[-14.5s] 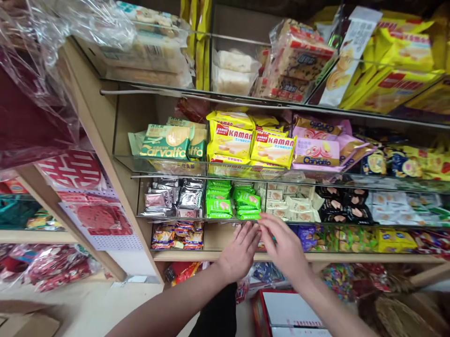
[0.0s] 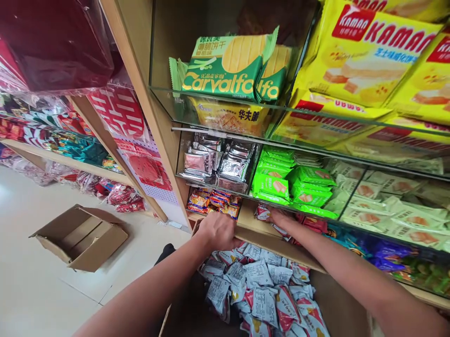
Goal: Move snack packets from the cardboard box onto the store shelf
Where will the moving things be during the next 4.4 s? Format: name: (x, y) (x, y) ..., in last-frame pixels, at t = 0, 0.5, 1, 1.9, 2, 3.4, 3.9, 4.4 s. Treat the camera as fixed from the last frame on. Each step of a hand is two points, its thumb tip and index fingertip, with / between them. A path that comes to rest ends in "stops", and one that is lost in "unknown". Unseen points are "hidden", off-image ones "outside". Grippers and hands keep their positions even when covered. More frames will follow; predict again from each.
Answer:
cardboard box of snack packets: (259, 288) (264, 291) (256, 301) (257, 282) stops
white and red snack packet: hidden hidden hidden (300, 302) (297, 304) (230, 215) stops
small bunch of white and red snack packets: (266, 214) (265, 219) (270, 220) (306, 236) (306, 236) hidden (262, 214) (258, 215)
left hand: (242, 241)/(229, 232) (240, 240)/(229, 232) (242, 242)/(230, 231) (291, 275)/(282, 296) (286, 276)/(276, 301) (223, 200)/(219, 214) stops
right hand: (266, 221)/(263, 208) (272, 226)/(269, 213) (281, 226)/(276, 224) (324, 294)/(310, 304) (320, 295)/(307, 305) unknown

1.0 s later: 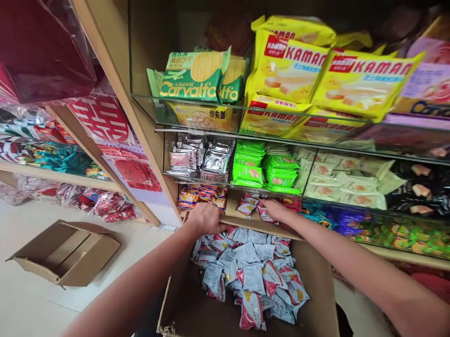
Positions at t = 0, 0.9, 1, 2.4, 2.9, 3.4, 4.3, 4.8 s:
cardboard box of snack packets: (247, 279) (247, 263) stops
white and red snack packet: hidden (273, 260) (271, 262) (216, 204) stops
small bunch of white and red snack packets: (255, 207) (274, 209) (274, 209) hidden (247, 203) (244, 205) (252, 209) (255, 211)
left hand: (229, 226)/(219, 220) (264, 239)/(258, 258) (260, 241)/(255, 262) (209, 191)/(206, 205) stops
right hand: (265, 210)/(260, 210) (290, 251)/(282, 263) (288, 252)/(280, 264) unknown

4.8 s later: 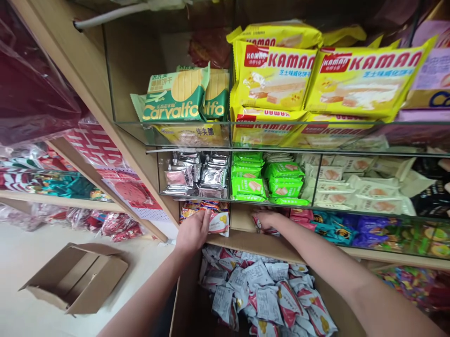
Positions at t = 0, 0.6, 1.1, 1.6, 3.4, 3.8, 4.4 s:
cardboard box of snack packets: (260, 290) (260, 290) (260, 290) (260, 290) (237, 259) (251, 276) (259, 288)
white and red snack packet: (217, 222) (217, 221) (265, 283) (259, 276) hidden hidden hidden
small bunch of white and red snack packets: (263, 222) (272, 214) (272, 214) (272, 214) (272, 214) (272, 214) (267, 220)
left hand: (211, 212)/(208, 224) (208, 210)/(207, 222) (253, 266)/(248, 287) (239, 255)/(243, 275) (213, 234)/(211, 241) (212, 230)/(211, 238) (212, 231)/(211, 238)
right hand: (261, 231)/(252, 217) (258, 230)/(256, 228) (275, 262)/(276, 277) (262, 277)/(261, 268) unknown

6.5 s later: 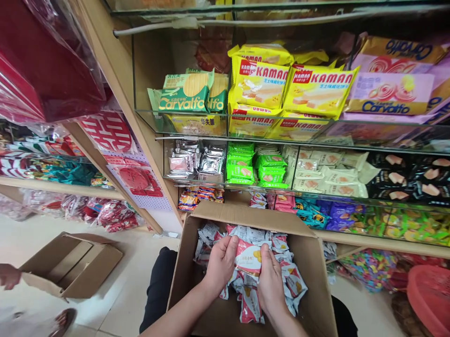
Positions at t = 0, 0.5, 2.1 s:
cardboard box of snack packets: (247, 274) (246, 274) (224, 220)
white and red snack packet: (249, 256) (263, 216) hidden
left hand: (237, 238)/(233, 254) (208, 222)/(206, 213) (201, 222)/(199, 212)
right hand: (264, 247)/(253, 248) (268, 216)/(268, 224) unknown

